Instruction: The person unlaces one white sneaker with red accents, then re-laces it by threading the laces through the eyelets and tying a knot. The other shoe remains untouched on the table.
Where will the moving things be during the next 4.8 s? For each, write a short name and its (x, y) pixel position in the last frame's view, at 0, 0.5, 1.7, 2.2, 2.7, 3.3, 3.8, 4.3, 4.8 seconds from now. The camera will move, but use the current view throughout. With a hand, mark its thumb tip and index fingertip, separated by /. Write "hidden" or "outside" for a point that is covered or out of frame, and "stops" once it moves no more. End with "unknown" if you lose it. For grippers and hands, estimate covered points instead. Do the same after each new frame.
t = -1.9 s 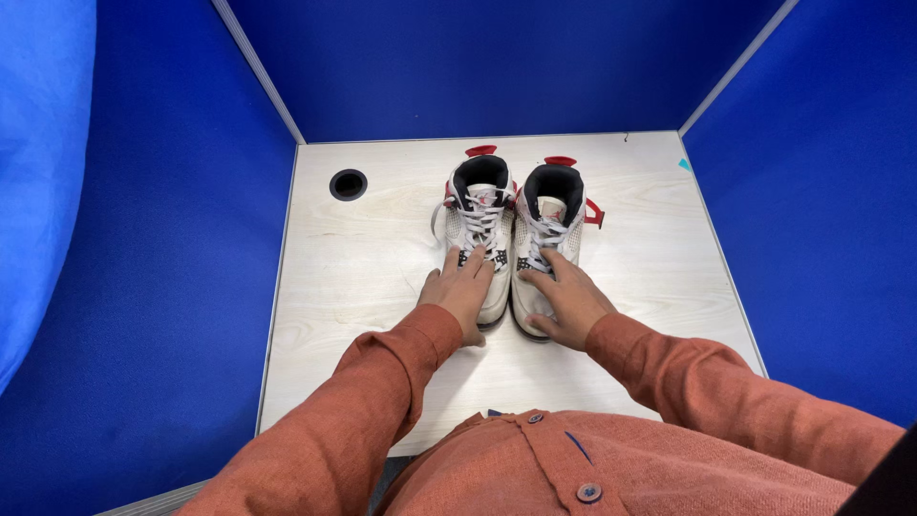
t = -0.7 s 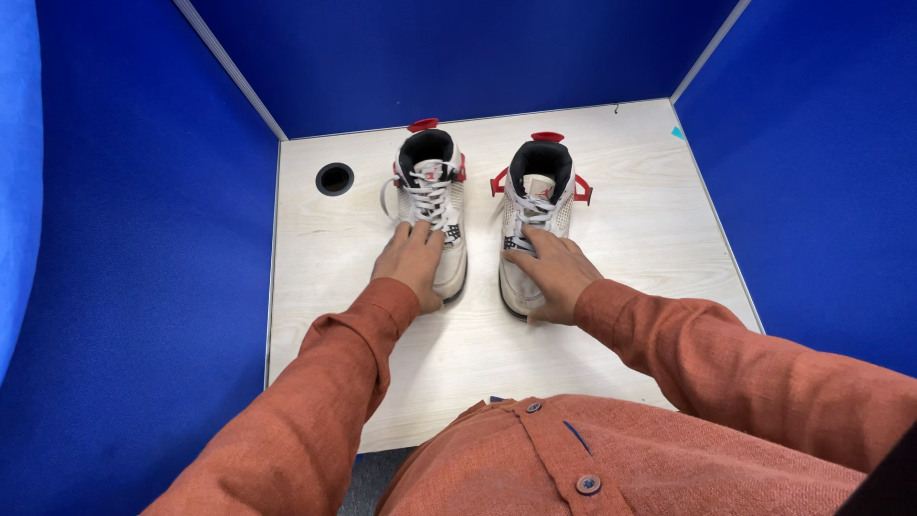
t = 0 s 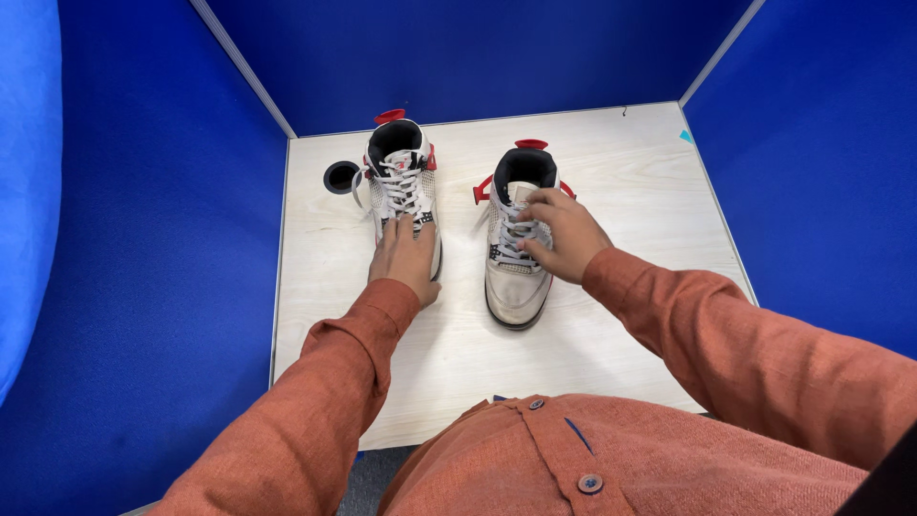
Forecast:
white sneaker with red accents: (520, 236) (514, 260) (516, 283) stops
white shoelace: (516, 234) (510, 254) (509, 276) (508, 277) (504, 269) stops
left hand: (434, 291)/(426, 230) (491, 258)/(486, 219) (507, 260)/(497, 246) (509, 258)/(502, 246) (506, 245)/(501, 250) (508, 248)/(501, 249) (512, 250)/(504, 248) (511, 254)/(505, 251) (515, 267)/(509, 253)
right hand: (520, 246)/(520, 221) (520, 244)/(505, 226) (508, 246)/(506, 251) (521, 250)/(506, 238) (506, 260)/(511, 246) (518, 244)/(515, 246) (515, 236)/(515, 235) (531, 242)/(532, 239) (529, 260)/(538, 258)

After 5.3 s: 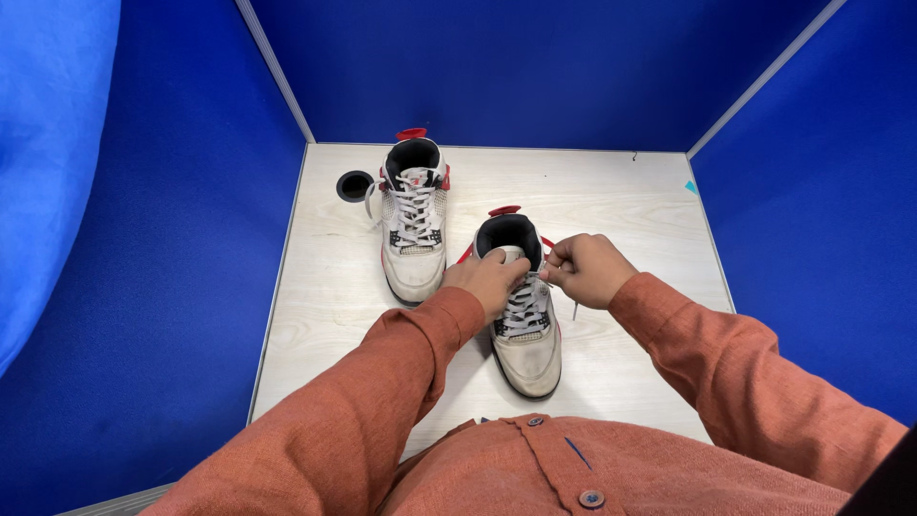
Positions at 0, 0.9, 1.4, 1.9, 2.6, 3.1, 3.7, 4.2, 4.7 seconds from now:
white shoelace: (532, 285) (533, 284) (532, 284) (522, 285) (518, 286) (519, 291) (528, 283) (539, 280) (551, 271)
left hand: (512, 287)/(519, 277) (508, 288)/(517, 281) (511, 284)/(514, 279) (507, 276)/(501, 275) (515, 268)/(509, 260) (513, 291)/(511, 274) (519, 286)/(521, 279) stops
right hand: (542, 276)/(557, 287) (551, 282)/(564, 294) (547, 286)/(560, 296) (540, 289)/(553, 293) (521, 277)/(519, 270) (527, 286)/(527, 283) (537, 283)/(538, 281) (560, 285)/(563, 288) (599, 269)/(597, 275)

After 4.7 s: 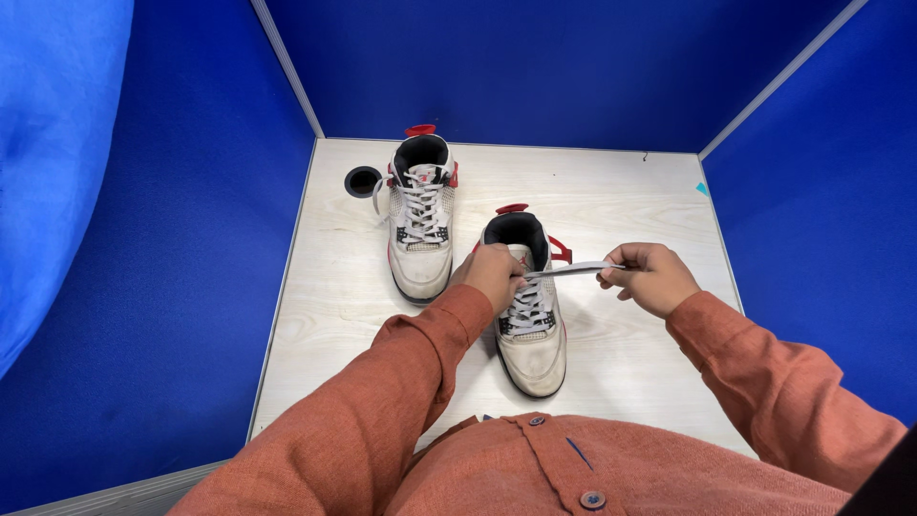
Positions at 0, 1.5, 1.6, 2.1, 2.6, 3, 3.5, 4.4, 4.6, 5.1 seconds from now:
white shoelace: (557, 272) (533, 272) (528, 273) (520, 270) (522, 267) (524, 257) stops
left hand: (526, 283)/(522, 277) (517, 272)/(521, 264) (518, 272)/(517, 265) (513, 270)/(509, 267) (523, 265)/(517, 264) (519, 262)/(516, 261) (517, 252)/(515, 249) (526, 277)/(523, 270) (525, 283)/(524, 269) (524, 255)/(505, 262)
right hand: (605, 272)/(603, 278) (547, 259)/(551, 270) (540, 267)/(539, 266) (522, 281)/(524, 258) (524, 267)/(526, 256) (541, 226)/(540, 215) (519, 279)/(520, 264) (526, 282)/(526, 268) (522, 286)/(526, 269) (539, 267)/(540, 268)

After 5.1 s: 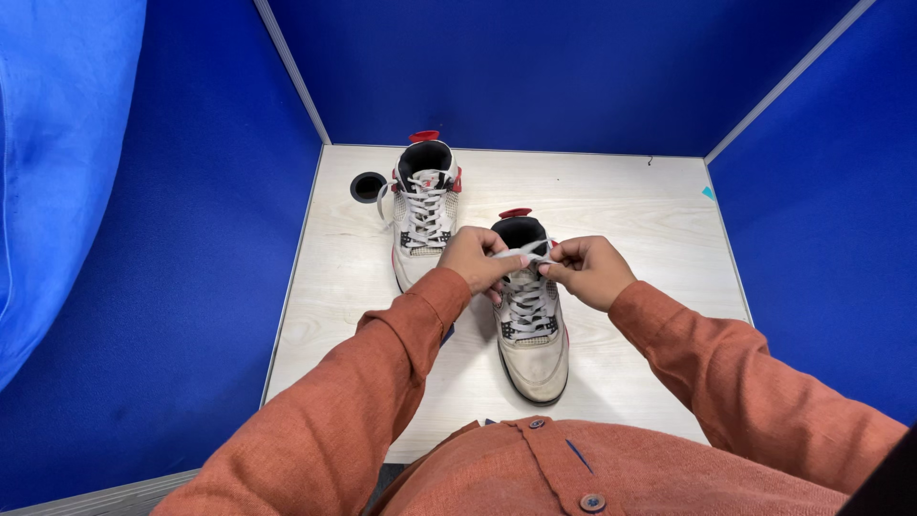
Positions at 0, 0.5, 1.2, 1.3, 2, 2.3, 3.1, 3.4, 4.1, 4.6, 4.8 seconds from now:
white shoelace: (527, 264) (533, 285) (532, 297) (532, 297) (522, 299) (522, 299) (538, 268) (531, 286) (517, 296) stops
left hand: (527, 259)/(508, 266) (442, 213)/(430, 237) (436, 259)/(436, 256) (447, 260)/(445, 257) (508, 281)/(500, 286) (514, 277)/(500, 286) (506, 280)/(503, 284) (505, 280)/(503, 282) (505, 290)/(501, 291) (506, 274)/(506, 276) (508, 265)/(510, 269)
right hand: (543, 271)/(544, 272) (624, 230)/(617, 242) (628, 271)/(626, 270) (615, 269)/(614, 270) (518, 295)/(528, 291) (521, 284)/(525, 287) (580, 225)/(582, 238) (565, 240)/(566, 230) (521, 295)/(523, 285) (519, 294)/(520, 292) (517, 294)/(520, 293)

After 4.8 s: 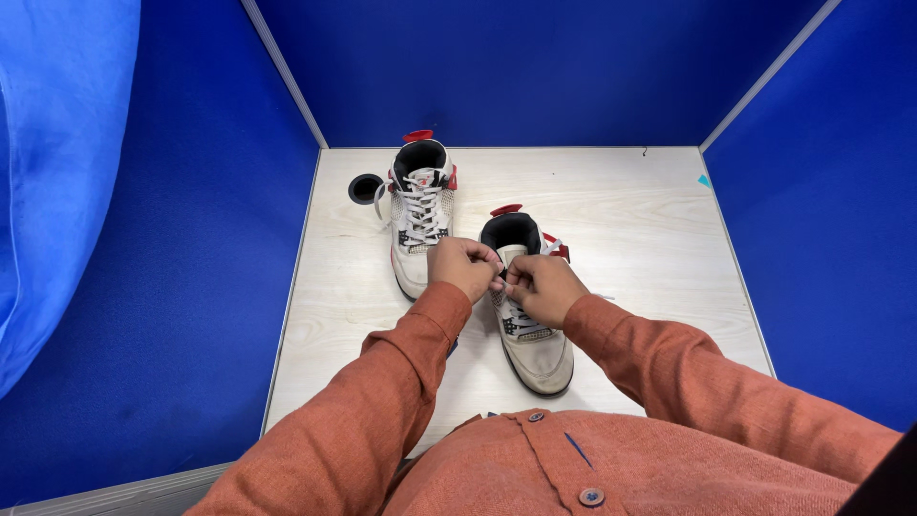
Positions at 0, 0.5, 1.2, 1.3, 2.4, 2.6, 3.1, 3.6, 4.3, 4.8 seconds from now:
white shoelace: (510, 294) (508, 296) (515, 285) (514, 286) (510, 294) (508, 298) (510, 299) (502, 338) (544, 259) (543, 255)
left hand: (499, 262)/(501, 265) (504, 264)/(509, 253) (506, 279)/(508, 270) (507, 280)/(509, 270) (507, 279)/(506, 271) (507, 279)/(506, 269) (506, 278)/(506, 268) (506, 279)/(507, 268) (507, 275)/(507, 262) (512, 290)/(521, 268)
right hand: (510, 291)/(512, 289) (503, 299)/(516, 299) (509, 312)/(513, 310) (509, 315)/(510, 308) (504, 316)/(505, 323) (503, 321)/(501, 324) (509, 317)/(512, 309) (510, 342)/(511, 351) (557, 215)/(549, 221) (577, 177)/(568, 182)

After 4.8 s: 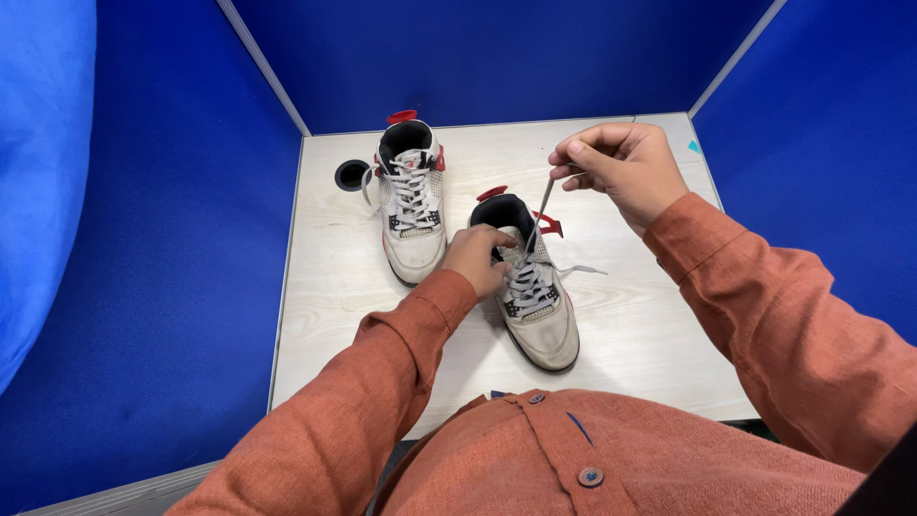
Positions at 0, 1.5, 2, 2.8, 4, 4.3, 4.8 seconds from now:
white shoelace: (537, 229) (521, 270) (530, 264) (519, 268) (524, 251) (523, 247) (511, 275)
left hand: (508, 268)/(516, 244) (520, 278)/(521, 239) (528, 260)/(527, 252) (529, 202)/(535, 188) (495, 245)/(499, 244) (493, 251)/(491, 248) (494, 273)/(506, 252)
right hand: (569, 145)/(560, 151) (535, 277)/(527, 265) (537, 273)/(546, 273) (523, 245)/(512, 234) (540, 220)/(538, 199) (540, 228)/(538, 214) (517, 282)/(514, 272)

